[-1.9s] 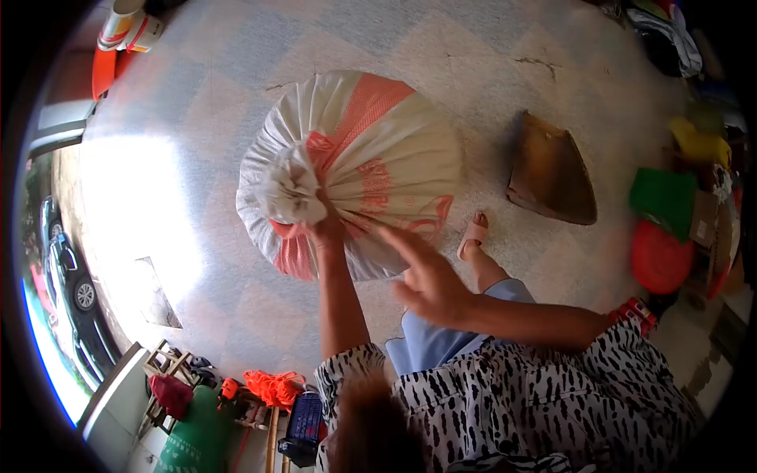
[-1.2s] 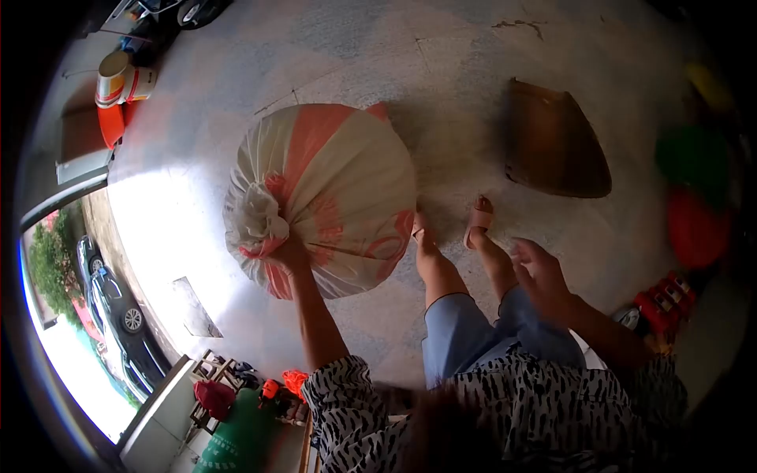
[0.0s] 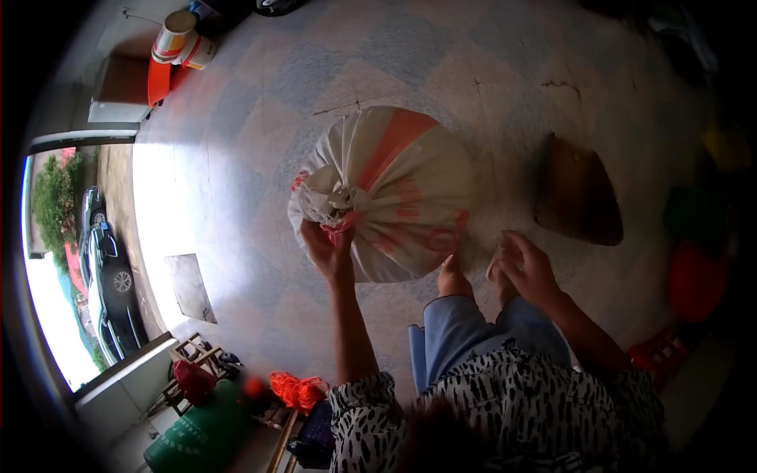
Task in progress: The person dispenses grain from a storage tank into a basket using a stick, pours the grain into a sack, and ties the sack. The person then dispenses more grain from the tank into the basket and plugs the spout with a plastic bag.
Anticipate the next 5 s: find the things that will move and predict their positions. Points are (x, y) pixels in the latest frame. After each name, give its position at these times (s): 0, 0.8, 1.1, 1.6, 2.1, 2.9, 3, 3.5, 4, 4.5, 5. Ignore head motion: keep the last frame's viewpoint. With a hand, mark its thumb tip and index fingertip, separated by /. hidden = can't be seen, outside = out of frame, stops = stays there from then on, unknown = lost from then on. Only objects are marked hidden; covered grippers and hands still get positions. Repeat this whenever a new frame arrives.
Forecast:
white woven sack with red stripes: (381, 195) (482, 165) (482, 165) hidden hidden hidden hidden hidden hidden hidden hidden
woven bamboo scoop basket: (576, 193) (595, 192) (602, 188) (705, 135) hidden hidden hidden hidden hidden (716, 83) (709, 91)
left hand: (349, 224)/(319, 207) (504, 254)/(492, 249) (559, 180)/(551, 175) (648, 59)/(638, 60) unknown
right hand: (509, 258)/(510, 234) (591, 230)/(583, 243) (600, 229)/(598, 235) (710, 164)/(705, 169) unknown

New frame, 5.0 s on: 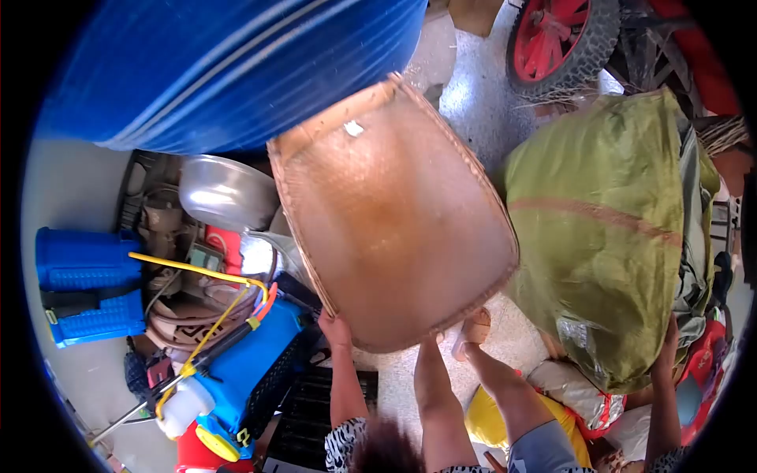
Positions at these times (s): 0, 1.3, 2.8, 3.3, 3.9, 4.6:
white plastic bag: hidden outside (360, 333) (373, 324) (363, 320) (362, 324)
left hand: (342, 311)/(340, 300) (276, 76)/(303, 93) (362, 362)/(374, 368) (374, 370)/(383, 364) stops
right hand: (659, 324)/(661, 309) (696, 369)/(684, 342) unknown

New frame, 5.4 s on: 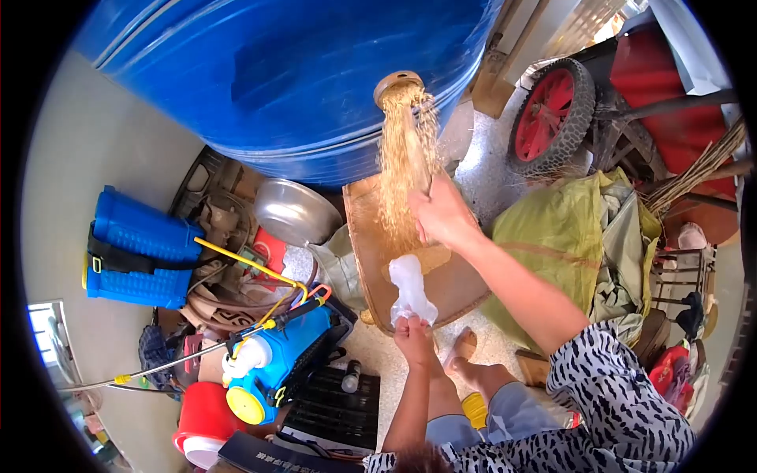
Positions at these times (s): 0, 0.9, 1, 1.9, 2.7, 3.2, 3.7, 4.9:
wooden stick with hooked blade: (418, 160) (411, 127) (416, 103) (418, 109) (421, 115) (409, 143) (421, 145) (421, 119)
white plastic bag: (410, 291) (403, 291) (400, 290) (393, 280) (367, 282) (390, 275) (392, 285) (390, 273)
left hand: (413, 317)/(418, 319) (407, 314)/(415, 315) (407, 314)/(415, 315) (408, 314)/(415, 317) (405, 311)/(401, 313) (409, 306)/(408, 307) (415, 314)/(410, 314) (409, 307)/(399, 301)
right hand: (411, 197)/(421, 199) (408, 164)/(421, 157) (408, 125)/(423, 120) (423, 136)/(428, 129) (426, 144)/(430, 139) (401, 183)/(416, 181) (421, 186)/(426, 176) (423, 154)/(433, 141)

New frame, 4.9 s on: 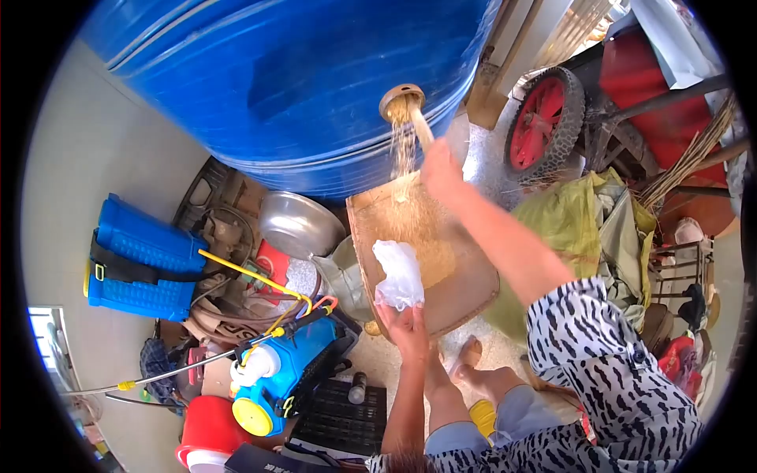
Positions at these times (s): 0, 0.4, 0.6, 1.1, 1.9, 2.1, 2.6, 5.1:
wooden stick with hooked blade: (422, 130) (422, 202) (448, 235) (582, 281) (610, 277) (610, 277) (610, 277) hidden
white plastic bag: (399, 276) (408, 298) (410, 292) (475, 294) (452, 208) (425, 156) (388, 109) hidden
left hand: (419, 308)/(408, 302) (421, 316)/(402, 307) (424, 315)/(418, 314) (472, 304)/(470, 301) (452, 240)/(455, 249) (417, 178)/(406, 189) (408, 143)/(406, 125) unknown
right hand: (426, 161)/(435, 149) (422, 250)/(420, 252) (457, 272)/(462, 261) (596, 313)/(602, 298) (466, 188)/(463, 187) (442, 145)/(437, 148) (397, 101)/(391, 100) unknown

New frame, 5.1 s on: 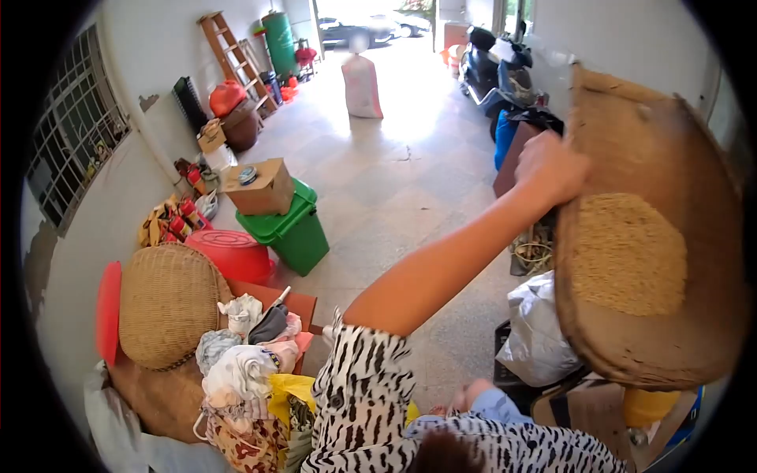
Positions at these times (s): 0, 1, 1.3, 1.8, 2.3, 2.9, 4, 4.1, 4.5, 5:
white woven sack with red stripes: (362, 86) (362, 86) (362, 86) (362, 86) (362, 86) (378, 72) (377, 71) (378, 70) (382, 70) (388, 69)
woven bamboo scoop basket: (645, 231) (418, 107) (399, 81) (382, 75) (392, 67) (405, 61) (402, 72) (403, 73) (403, 70) (412, 72)
left hand: (553, 172)/(535, 177) (390, 117)/(389, 133) (370, 87)/(369, 99) (315, 79)/(316, 82) (341, 49)/(341, 51) (373, 47)/(372, 47) (365, 54)/(365, 54) (368, 53)/(368, 54) (383, 56)/(382, 54) (374, 53)/(376, 53)
right hand: (728, 219)/(728, 218) (462, 79)/(467, 77) (438, 62)/(442, 60) (402, 46)/(405, 45) (409, 42)/(414, 40) (419, 39)/(423, 38) (417, 48)/(420, 47) (417, 49)/(421, 48) (413, 45)/(417, 45) (421, 44)/(424, 42)

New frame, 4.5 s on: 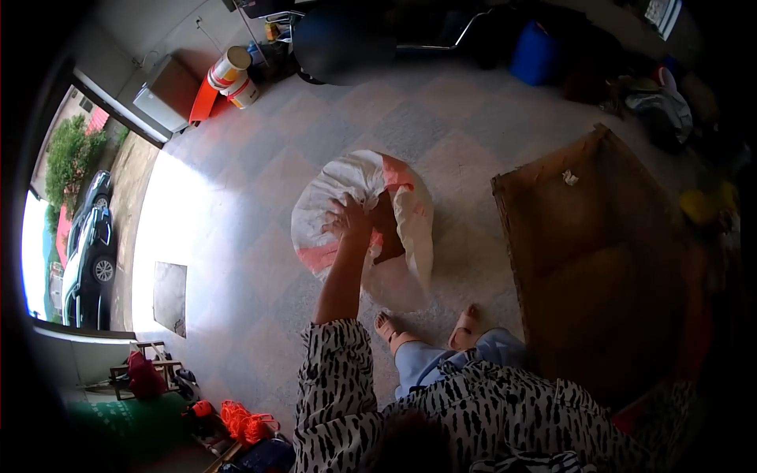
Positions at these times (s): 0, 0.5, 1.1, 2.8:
white woven sack with red stripes: (367, 225) (385, 208) (399, 172) (397, 136)
woven bamboo scoop basket: (591, 266) (566, 219) (590, 209) (610, 233)
left hand: (360, 207)/(342, 199) (291, 218)/(288, 203) (398, 211)/(400, 206) (525, 259)/(513, 249)
right hand: (680, 243)/(689, 240) (674, 198)/(685, 194) (687, 175)/(698, 173) (708, 226)/(713, 216)

